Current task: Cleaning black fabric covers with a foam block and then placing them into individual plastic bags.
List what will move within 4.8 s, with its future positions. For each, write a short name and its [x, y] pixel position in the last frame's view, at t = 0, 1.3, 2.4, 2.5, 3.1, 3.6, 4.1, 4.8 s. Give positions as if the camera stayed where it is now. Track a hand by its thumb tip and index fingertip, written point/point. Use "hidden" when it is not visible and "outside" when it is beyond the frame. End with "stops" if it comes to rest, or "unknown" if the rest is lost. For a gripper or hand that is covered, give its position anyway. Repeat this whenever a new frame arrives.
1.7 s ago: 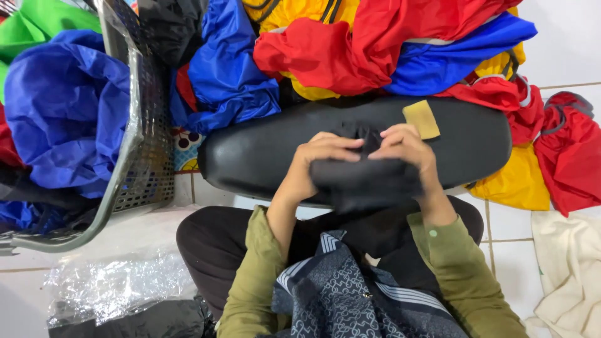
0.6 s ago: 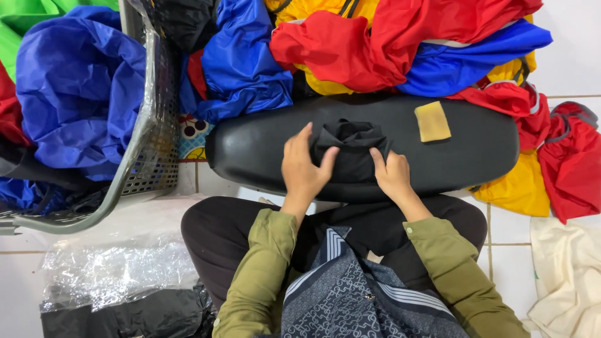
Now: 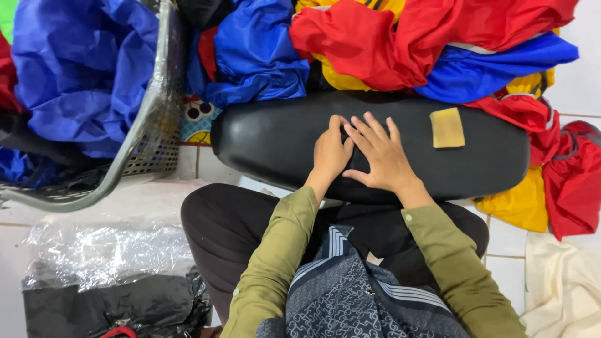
black fabric cover: [355, 150] [341, 164] [396, 160] [394, 161] [387, 162] [389, 164] [387, 165] [373, 179]
clear plastic bag: hidden [111, 254] [306, 116] [309, 113] [325, 95] [262, 112] [279, 120] [303, 133]
left hand: [352, 138]/[345, 125] [147, 241]/[144, 232] [356, 190]/[341, 126] [363, 187]/[344, 123] [338, 145]/[341, 131] [278, 164]/[242, 163] [310, 163]/[303, 140] [339, 157]/[340, 152]
right hand: [342, 174]/[347, 128] [332, 165]/[349, 142] [393, 151]/[416, 137] [392, 153]/[413, 141] [384, 154]/[402, 145] [389, 162]/[406, 139] [386, 162]/[408, 135] [366, 171]/[395, 140]

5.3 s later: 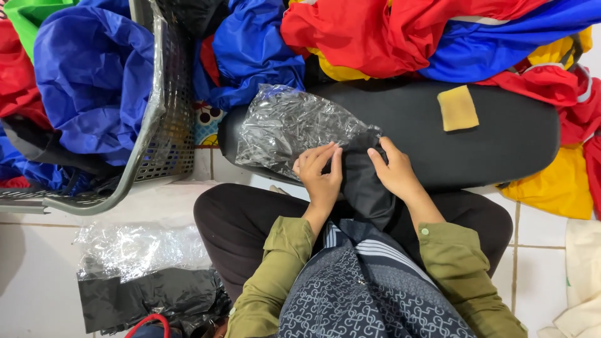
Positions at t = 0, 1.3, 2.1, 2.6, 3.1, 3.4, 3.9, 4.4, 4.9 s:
black fabric cover: [366, 180] [369, 181] [362, 182] [359, 164] [361, 150] [356, 155] [348, 144] [339, 137] [341, 128]
clear plastic bag: [300, 131] [315, 125] [317, 128] [334, 137] [347, 135] [342, 140] [345, 138] [344, 139] [351, 138]
left hand: [341, 149]/[339, 148] [336, 171]/[314, 158] [341, 172]/[328, 168] [355, 179]/[334, 174] [367, 184]/[361, 183] [356, 174]/[349, 177] [373, 202]/[359, 192] [374, 213]/[367, 202] [369, 213]/[323, 185]
right hand: [370, 150]/[374, 141] [371, 154]/[375, 132] [364, 171]/[366, 161] [366, 181]/[374, 164] [362, 164]/[381, 160] [374, 178]/[373, 175] [371, 167]/[372, 173] [360, 150]/[368, 164] [360, 147]/[374, 125]

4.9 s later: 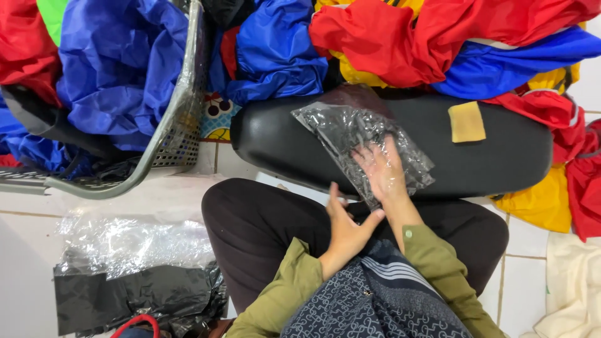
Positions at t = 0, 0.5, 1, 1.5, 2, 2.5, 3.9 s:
black fabric cover: [352, 133] [349, 137] [362, 140] [359, 140] [360, 136] [358, 136] [361, 150]
clear plastic bag: [362, 143] [359, 152] [364, 159] [358, 159] [361, 162] [357, 159] [360, 168]
left hand: [382, 216]/[335, 186] [341, 164]/[355, 154] [334, 165]/[341, 159] [326, 174]/[343, 164] [367, 135]/[373, 107] [361, 134]/[365, 109] [320, 117]/[314, 106]
right hand: [372, 152]/[386, 133] [436, 142]/[441, 131] [427, 170]/[432, 150] [398, 169]/[372, 155] [369, 131]/[373, 105] [363, 131]/[367, 106] [410, 162]/[421, 137]

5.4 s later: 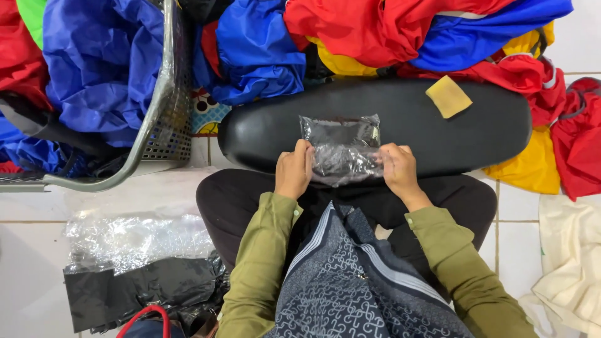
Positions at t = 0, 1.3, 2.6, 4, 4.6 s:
black fabric cover: [342, 146] [344, 124] [360, 125] [341, 127] [337, 120]
clear plastic bag: [342, 150] [344, 125] [360, 126] [342, 128] [337, 120]
left hand: [312, 150]/[309, 153] [349, 152]/[360, 134] [328, 135]/[332, 133] [334, 127]/[342, 110] [337, 126]/[340, 103]
right hand: [383, 151]/[380, 158] [350, 143]/[355, 115] [391, 136]/[389, 144] [332, 157]/[328, 146] [333, 133]/[337, 106]

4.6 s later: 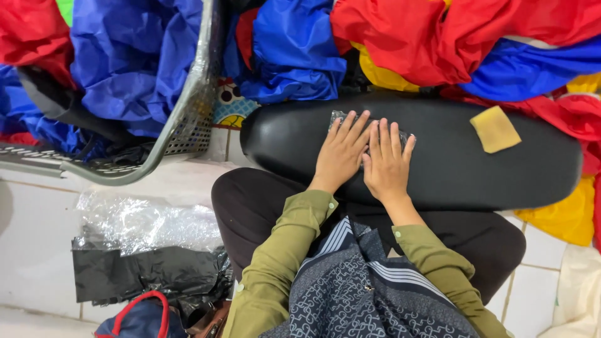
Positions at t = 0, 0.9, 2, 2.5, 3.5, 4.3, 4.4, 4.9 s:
black fabric cover: [369, 137] [360, 145] [385, 142] [410, 154] [415, 165] [395, 190] [387, 198] [371, 197]
clear plastic bag: [369, 137] [360, 145] [385, 142] [410, 154] [415, 165] [395, 190] [387, 198] [371, 200]
black plastic bag: hidden [119, 289] [183, 269] [160, 260] [326, 114] [334, 122] [336, 124] [338, 128]
left hand: [368, 145]/[377, 122] [211, 246]/[200, 236] [170, 270]/[168, 267] [156, 248]/[144, 273] [352, 169]/[352, 151] [362, 160]/[360, 159] [363, 161]/[361, 160] [331, 163]/[315, 160]
right hand: [364, 152]/[373, 125] [365, 154]/[359, 157] [397, 160]/[380, 147] [419, 173]/[404, 160] [404, 173]/[431, 130] [384, 187]/[413, 163] [370, 191]/[399, 161] [365, 177]/[383, 166]

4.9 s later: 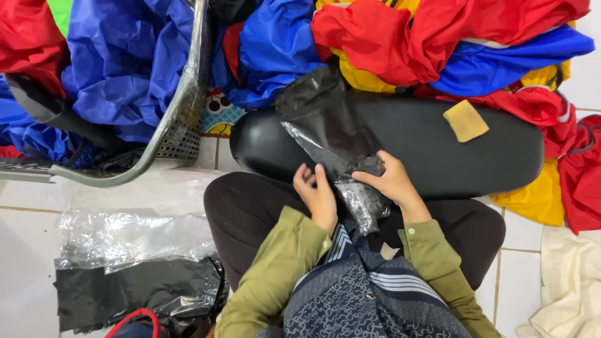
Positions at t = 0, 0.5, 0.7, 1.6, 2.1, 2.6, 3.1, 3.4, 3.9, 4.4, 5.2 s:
black plastic bag: [327, 127] [314, 128] [320, 128] [349, 142] [348, 146] [356, 151] [369, 159] [367, 159] [364, 154] [357, 143] [360, 150]
left hand: [322, 161]/[306, 160] [334, 162]/[335, 168] [342, 160]/[340, 167] [369, 182]/[362, 189] [329, 201]/[312, 172] [336, 177]/[334, 178] [327, 183]/[370, 163] [325, 181]/[361, 165] [329, 184]/[361, 163] [339, 177]/[353, 158] [335, 173]/[353, 155]
right hand: [355, 174]/[370, 162] [383, 177]/[399, 157] [389, 195]/[396, 181] [398, 171]/[392, 172] [412, 171]/[414, 165] [399, 168]/[395, 168] [394, 180]/[371, 166] [378, 190]/[367, 166] [384, 142]/[374, 118] [339, 134]/[337, 108] [356, 143]/[355, 118]

